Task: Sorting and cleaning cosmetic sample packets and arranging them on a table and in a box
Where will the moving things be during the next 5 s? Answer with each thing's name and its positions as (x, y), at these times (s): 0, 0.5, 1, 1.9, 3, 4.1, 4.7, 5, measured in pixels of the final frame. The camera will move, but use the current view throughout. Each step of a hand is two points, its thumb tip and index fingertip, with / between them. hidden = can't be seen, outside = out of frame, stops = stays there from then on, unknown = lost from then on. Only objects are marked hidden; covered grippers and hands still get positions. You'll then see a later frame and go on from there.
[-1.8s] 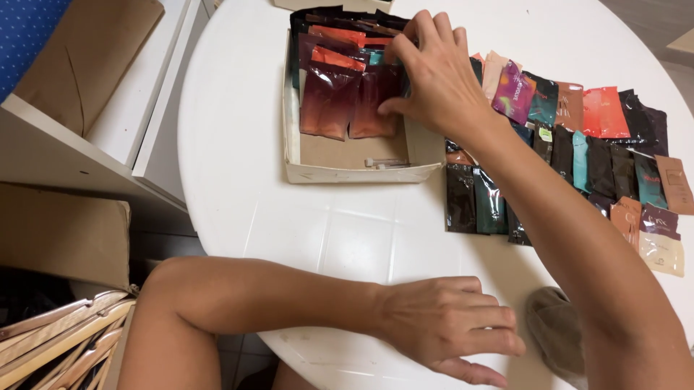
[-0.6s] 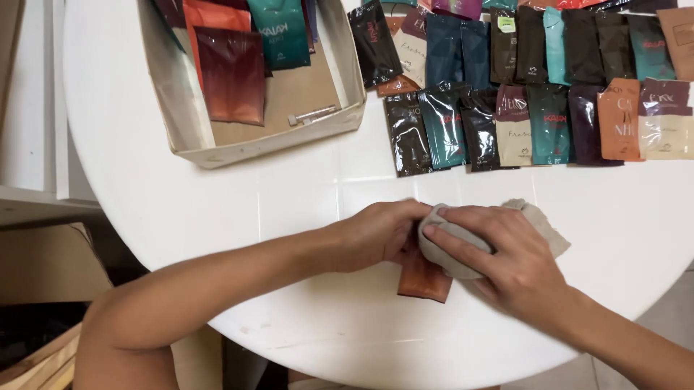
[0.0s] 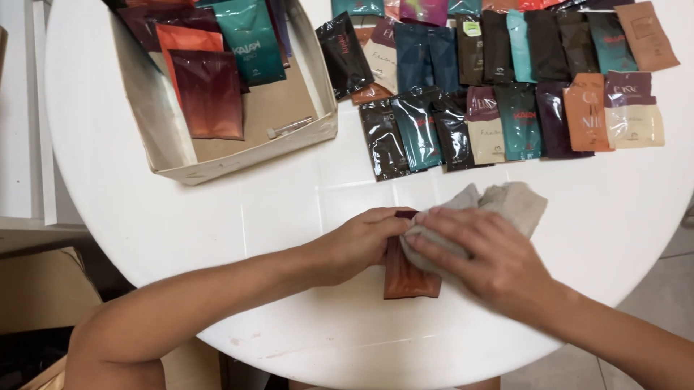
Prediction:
gray Nike sock: (486, 220) (593, 282) (562, 237) (519, 300) (516, 262) (393, 307) (426, 281) (409, 302)
maroon-to-orange gradient sachet: (410, 263) (475, 283) (459, 272) (365, 148) stops
maroon-to-orange gradient sachet: (208, 94) (208, 94) (208, 94) (208, 94) (399, 217) (422, 233) (426, 236) (409, 230)
left hand: (412, 228)/(426, 232) (449, 324)/(449, 316) (439, 302)/(432, 302) (416, 386)/(437, 364) (386, 168)/(446, 215) (414, 224)/(458, 226) (428, 238)/(446, 242) (394, 251)/(425, 224)
right hand: (435, 269)/(418, 252) (571, 282)/(578, 253) (505, 272)/(486, 227) (367, 135)/(390, 110) (519, 242)/(533, 200) (414, 320)/(397, 280) (435, 290)/(424, 257) (438, 311)/(460, 229)

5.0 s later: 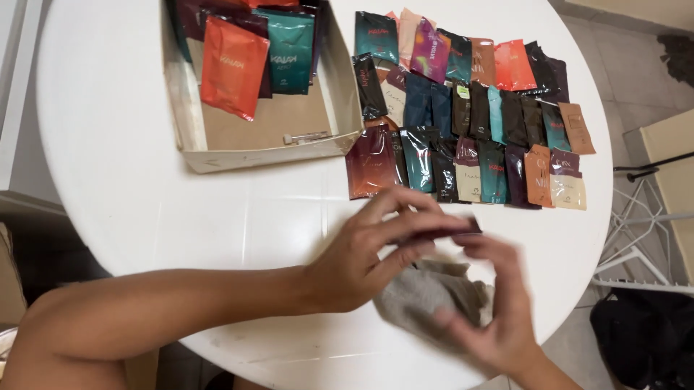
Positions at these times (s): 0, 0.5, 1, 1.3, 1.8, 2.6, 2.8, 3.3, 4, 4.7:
gray Nike sock: (428, 298) (428, 298) (428, 298) (428, 298) (428, 298) (428, 298) (432, 314) (423, 262) (483, 235) (432, 265)
maroon-to-orange gradient sachet: (439, 231) outside outside outside stops
teal Kaiak sachet: (288, 52) (288, 52) (288, 52) (288, 52) (285, 65) (417, 216) (414, 221) (403, 274) (423, 240) hidden
left hand: (429, 245)/(457, 225) (438, 295)/(452, 250) (405, 307)/(426, 298) (409, 310)/(436, 300) (429, 295)/(448, 272) (419, 229)/(433, 210) (407, 238)/(433, 208) (416, 218)/(437, 259) (417, 252)/(439, 210) (393, 282)/(388, 284)
right hand: (434, 314)/(458, 244) (528, 6)/(531, 16) outside (393, 17)/(372, 2) (291, 51)/(306, 20) (454, 291)/(470, 268) (437, 328)/(418, 295) (426, 284)/(414, 253) (480, 258)/(474, 219) (417, 304)/(400, 254)

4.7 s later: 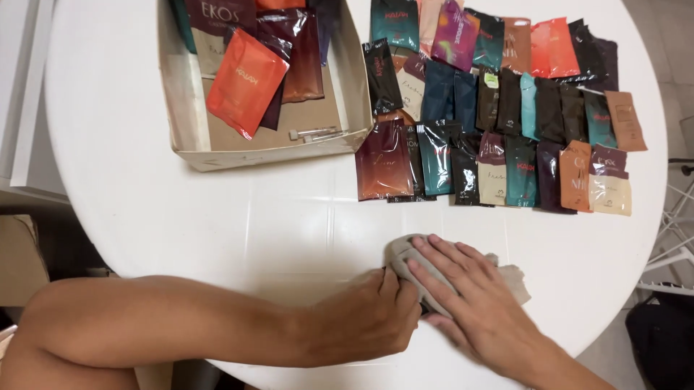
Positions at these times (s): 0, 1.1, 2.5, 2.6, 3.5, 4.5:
gray Nike sock: (445, 276) (511, 283) (511, 283) (511, 283) (481, 266) (476, 293)
orange Kaiak sachet: (246, 82) (246, 82) (397, 195) (415, 232) (435, 240) (433, 287)
left hand: (401, 292)/(397, 293) (426, 313)/(433, 299) (399, 154)/(459, 201) (392, 165)/(465, 242) (437, 214)/(439, 259) (456, 337)/(437, 333)
right hand: (427, 316)/(410, 262) outside (446, 182)/(447, 198) (468, 224)/(466, 225) (433, 280)/(422, 251) (447, 354)/(440, 282)

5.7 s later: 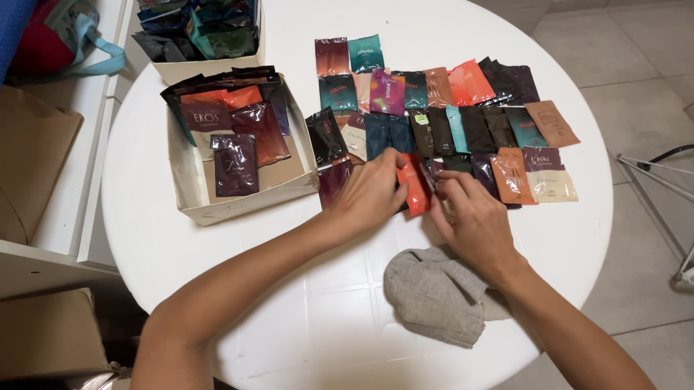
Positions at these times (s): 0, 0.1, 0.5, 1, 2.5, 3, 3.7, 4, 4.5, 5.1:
gray Nike sock: (436, 295) (436, 295) (436, 295) (428, 287) (508, 282) (455, 269) (444, 269) stops
dark purple Luna sachet: (235, 165) (235, 165) (235, 165) (247, 165) (402, 266) (390, 287) (413, 34) (391, 55) stops
maroon-to-orange gradient sachet: (264, 133) (264, 133) (264, 133) (264, 133) (264, 133) (264, 133) (264, 133) (264, 133) (264, 133) (374, 224)
left hand: (403, 187)/(401, 167) (406, 187)/(404, 162) (271, 120)/(253, 109) (250, 165)/(213, 136) (382, 259)/(387, 258) (389, 312)/(393, 301) (379, 324)/(402, 323) (352, 307)/(390, 305) (378, 285)/(387, 269) (315, 185)/(392, 203)
right hand: (430, 197)/(440, 198) (424, 201)/(437, 203) (421, 206)/(428, 201) (412, 337)/(399, 274) (503, 283)/(498, 258) (454, 305)/(435, 288) (420, 32)/(425, 29) (396, 46)/(408, 40) (257, 132)/(268, 95) (384, 194)/(388, 174)

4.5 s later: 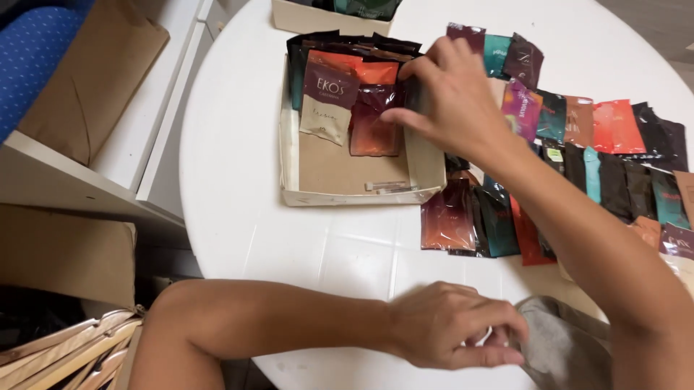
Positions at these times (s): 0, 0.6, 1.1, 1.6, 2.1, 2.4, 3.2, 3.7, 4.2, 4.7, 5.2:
gray Nike sock: (564, 344) (564, 344) (571, 355) (514, 365) (533, 378) (545, 378) (554, 317) stops
maroon-to-orange gradient sachet: (375, 120) (484, 265) (482, 320) (476, 307) (495, 354) (501, 339) (590, 60) outside (688, 148) stops
orange Kaiak sachet: (377, 73) (377, 73) (377, 73) (377, 73) (377, 73) (377, 73) (377, 73) (377, 73) (377, 73) (365, 100) (509, 197)
left hand: (514, 363)/(518, 341) (456, 213)/(533, 259) (493, 314)/(513, 324) (504, 310)/(524, 326) (526, 377)/(526, 345) (538, 365)/(537, 330) (519, 364)/(547, 360) (509, 350)/(530, 361) (512, 377)/(537, 372) (495, 387)/(528, 372) (451, 214)/(515, 263)
right hand: (382, 120)/(407, 80) (535, 249)/(551, 229) (555, 364)/(560, 325) outside/(468, 353) (532, 380)/(551, 334) (537, 378)/(557, 335) (619, 69)/(614, 72) outside outside (376, 91)/(388, 59) (550, 163)/(558, 141)

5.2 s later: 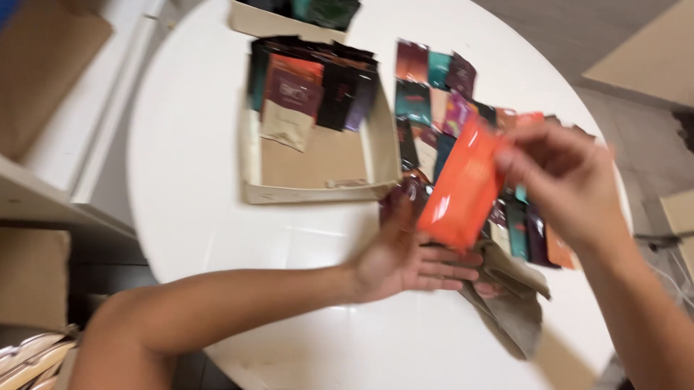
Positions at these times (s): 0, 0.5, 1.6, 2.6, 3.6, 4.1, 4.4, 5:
gray Nike sock: (507, 298) (549, 337) (545, 367) (481, 319) (470, 319) stops
orange Kaiak sachet: (464, 184) (436, 305) (436, 309) (495, 363) (494, 76) (488, 80) (481, 83) (481, 83)
black sachet with red lettering: (337, 96) (337, 96) (337, 96) (337, 96) (337, 96) (337, 96) (335, 100) (452, 266)
left hand: (415, 204)/(469, 245) (451, 304)/(469, 318) (465, 318)/(467, 318) (507, 353)/(508, 346) (449, 340)/(478, 332) (459, 344)/(486, 308) (464, 334)/(481, 305) (426, 225)/(462, 253)
right hand: (495, 155)/(499, 138) (549, 351)/(588, 311) outside/(617, 354) (487, 375)/(505, 311) (488, 71)/(513, 64) (423, 45)/(423, 36) (341, 92)/(361, 74) (498, 246)/(498, 235)

